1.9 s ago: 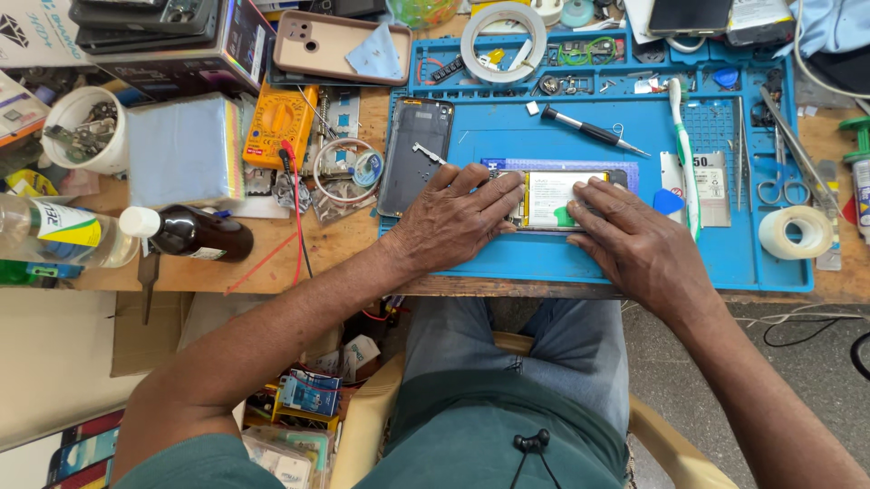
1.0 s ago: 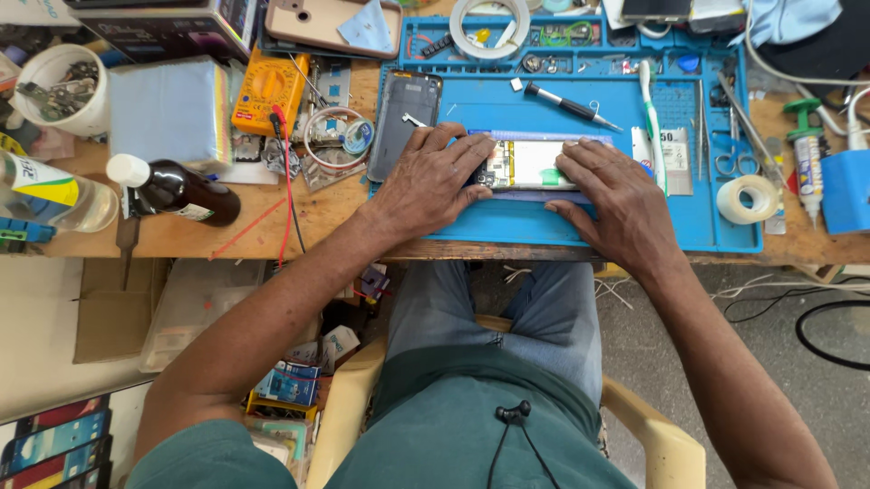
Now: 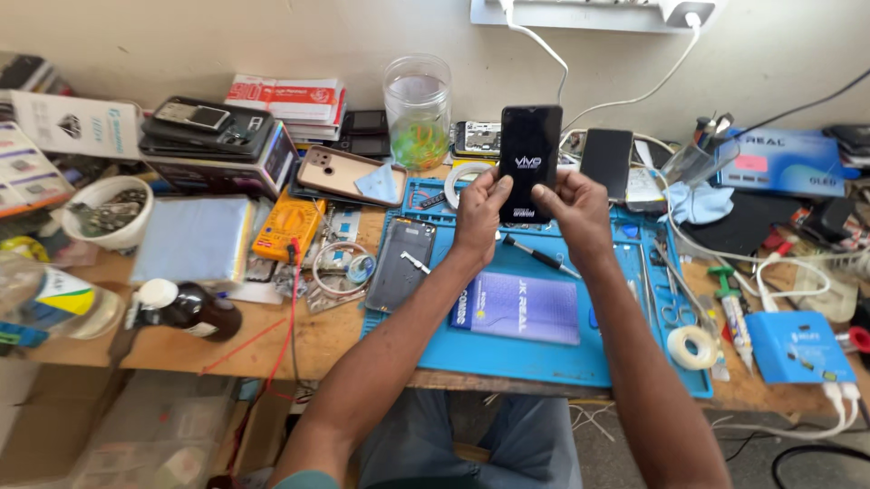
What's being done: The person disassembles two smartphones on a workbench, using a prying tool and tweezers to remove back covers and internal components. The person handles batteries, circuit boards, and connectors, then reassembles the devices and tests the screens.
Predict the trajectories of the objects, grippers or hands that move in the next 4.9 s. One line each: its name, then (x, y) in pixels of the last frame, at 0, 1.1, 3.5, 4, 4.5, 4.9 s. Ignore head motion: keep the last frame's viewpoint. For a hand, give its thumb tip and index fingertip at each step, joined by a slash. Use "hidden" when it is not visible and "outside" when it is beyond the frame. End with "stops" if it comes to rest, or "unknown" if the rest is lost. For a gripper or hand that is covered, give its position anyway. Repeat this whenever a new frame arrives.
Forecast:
black smartphone with exposed battery: (529, 164) (533, 197) (519, 308) stops
black and silver precision screwdriver: (540, 257) (540, 257) hidden (560, 280) (516, 301) (502, 298)
left hand: (509, 177)/(520, 165) (497, 192)/(548, 194) unknown
right hand: (535, 190)/(535, 178) (625, 178)/(601, 185) (547, 246)/(544, 234) (555, 287)/(605, 255) (510, 312)/(540, 280) (490, 307)/(512, 277)

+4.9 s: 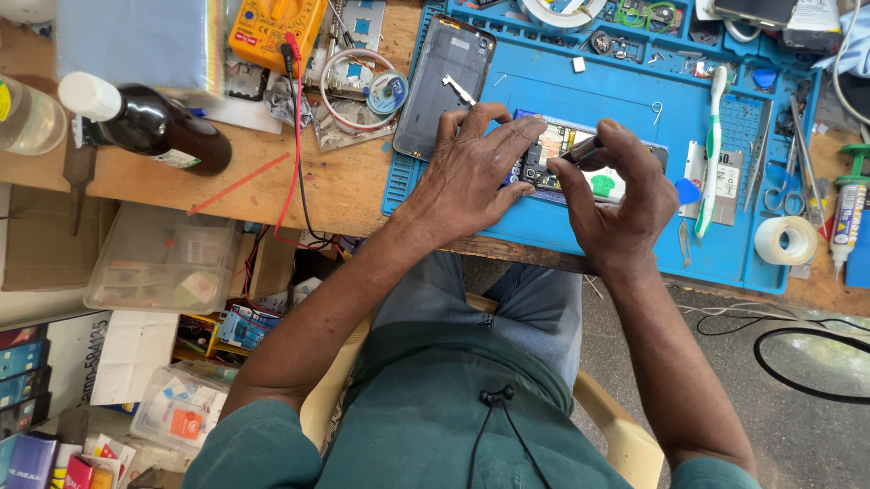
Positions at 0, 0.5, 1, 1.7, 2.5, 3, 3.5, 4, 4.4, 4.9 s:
black and silver precision screwdriver: (582, 151) (588, 137) (581, 133) (572, 140) (571, 143) (596, 130) (593, 130) (569, 141) (568, 140) (563, 136)
left hand: (527, 194)/(540, 118) (558, 161)/(583, 89) (571, 166)/(583, 84) (566, 165)/(581, 104) (548, 173)/(572, 106) (528, 175)/(525, 154) (455, 131)/(467, 97) (526, 196)/(540, 113) (525, 199)/(537, 124) (522, 187)/(541, 113)
right hand: (557, 161)/(610, 122) (563, 147)/(586, 101) (557, 149)/(580, 91) (550, 160)/(578, 101) (559, 160)/(587, 93) (586, 140)/(657, 69) (575, 141)/(642, 75) (550, 153)/(587, 87) (543, 154)/(584, 90) (536, 156)/(558, 91)

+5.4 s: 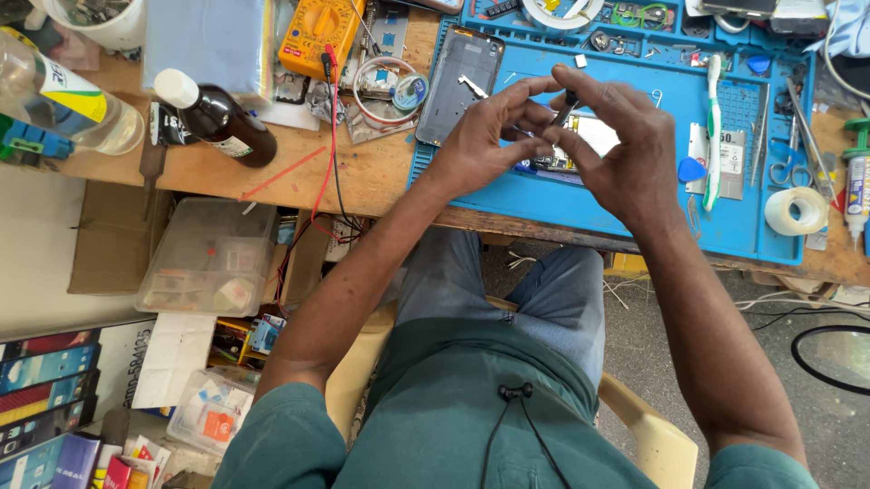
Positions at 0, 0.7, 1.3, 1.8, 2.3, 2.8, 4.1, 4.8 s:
black and silver precision screwdriver: (561, 114) (565, 118) (561, 119) (580, 108) (575, 110) (565, 111) (563, 98) (563, 101)
left hand: (548, 148)/(557, 87) (564, 153)/(559, 84) (562, 157)/(553, 100) (526, 160)/(528, 142) (481, 131)/(477, 106) (541, 176)/(547, 89) (559, 139)/(567, 67) (556, 146)/(561, 62)
right hand: (552, 134)/(561, 70) (553, 131)/(567, 68) (555, 137)/(572, 74) (565, 127)/(609, 55) (561, 123)/(598, 58) (545, 127)/(572, 61) (551, 115)/(565, 40) (553, 124)/(562, 53)

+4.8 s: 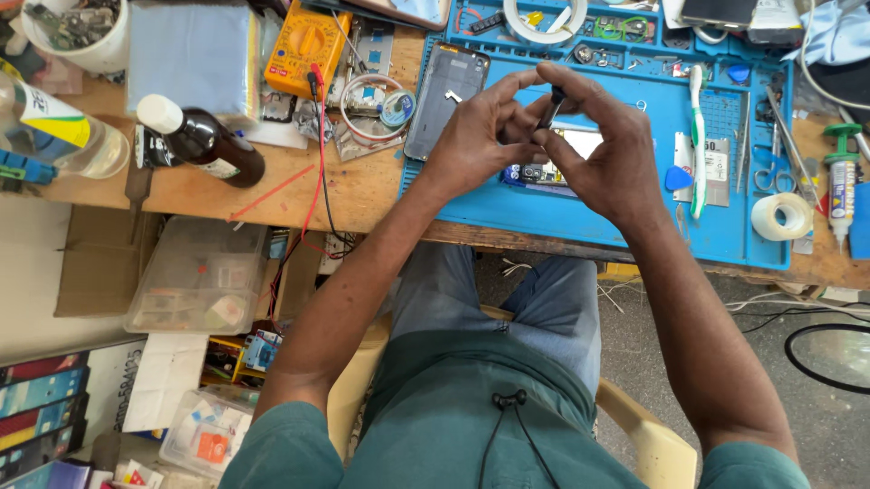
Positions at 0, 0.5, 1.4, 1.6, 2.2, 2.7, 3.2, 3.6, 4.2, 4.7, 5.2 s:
black and silver precision screwdriver: (548, 115) (553, 120) (638, 99) (660, 141) (674, 181) (663, 158) stops
metal tweezers: (744, 143) (744, 143) (744, 143) (744, 143) (744, 143) (744, 143) (744, 143) (695, 161) (616, 191) (562, 212) (562, 208)
left hand: (543, 158)/(545, 76) (547, 159)/(555, 86) (480, 141)/(473, 105) (490, 161)/(494, 94) (521, 185)/(534, 103) (517, 179)/(540, 101) (516, 182)/(531, 104) (514, 184)/(534, 103) (521, 190)/(528, 114) stops
right hand: (538, 138)/(544, 69) (543, 140)/(556, 69) (615, 118)/(712, 46) (651, 149)/(747, 90) (672, 177)/(761, 143) (695, 121)/(707, 94) (799, 137)/(801, 121) (734, 143)/(751, 115) (608, 190)/(627, 184) (550, 214)/(565, 215) (552, 213)/(569, 215)

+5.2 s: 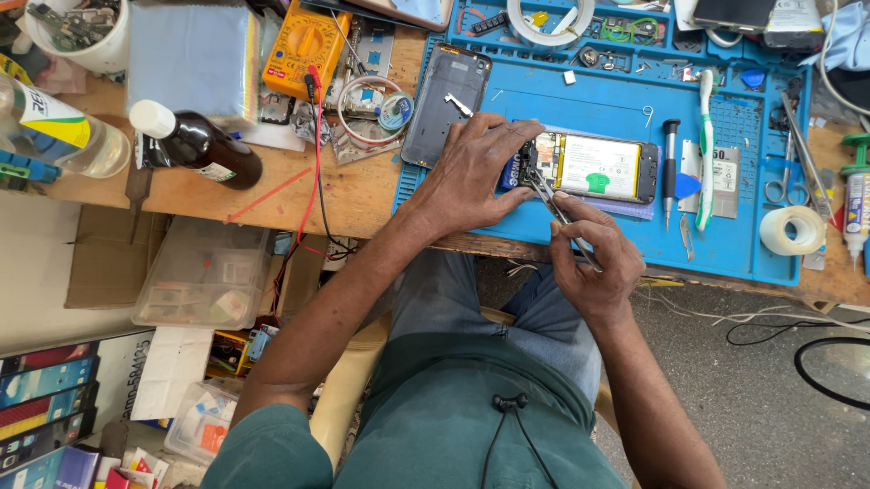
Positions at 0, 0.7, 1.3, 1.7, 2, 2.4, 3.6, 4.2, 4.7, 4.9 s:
black smartphone with exposed battery: (590, 166) (588, 166) (588, 166) (588, 166) (588, 166) (586, 172) (577, 32) (600, 18) (595, 17) (562, 42)
metal tweezers: (563, 219) (606, 211) (644, 204) (739, 138) (733, 151) stops
small black motherboard cover: (529, 160) (475, 141) (433, 127) (440, 114) stops
left hand: (525, 199)/(537, 123) (546, 164)/(558, 146) (429, 107)/(446, 111) (456, 182)/(471, 156) (479, 198)/(476, 155) (504, 198)/(493, 147) outside (562, 18)/outside (576, 18)/outside (534, 3)/(597, 7)
right hand: (553, 223)/(570, 225) (597, 212)/(620, 210) (646, 193)/(674, 187) (729, 157)/(753, 133) (596, 211)/(603, 122) (592, 213)/(612, 121) (584, 62)/(612, 21) (635, 32)/(621, 17) (619, 33)/(617, 10) (586, 54)/(581, 33)

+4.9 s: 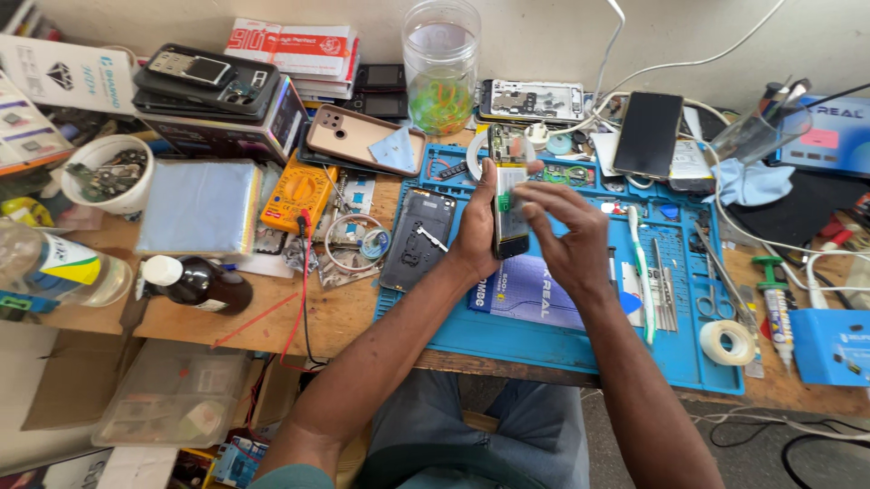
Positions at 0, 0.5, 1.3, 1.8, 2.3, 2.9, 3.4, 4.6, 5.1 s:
black smartphone with exposed battery: (511, 192) (519, 199) (521, 219) (509, 223) (515, 224) (520, 223) (523, 227) (527, 231) (526, 236)
SIM ejector pin: (590, 245) (590, 245) (590, 245) hidden hidden (568, 213) (575, 184) (566, 189) (563, 198)
left hand: (486, 163)/(537, 162) (498, 166)/(528, 169) (516, 183)/(521, 165) (494, 176)/(499, 149) (518, 182)/(519, 157) (526, 184)/(519, 159) (530, 190)/(526, 163) (538, 197)/(532, 170) (543, 198)/(531, 183)
right hand: (530, 205)/(524, 189) (572, 191)/(562, 179) (711, 270)/(707, 268) (589, 238)/(588, 242) (595, 233)/(596, 248) (581, 217)/(576, 205) (583, 188)/(594, 178) (572, 193)/(579, 185) (566, 197)/(568, 193)

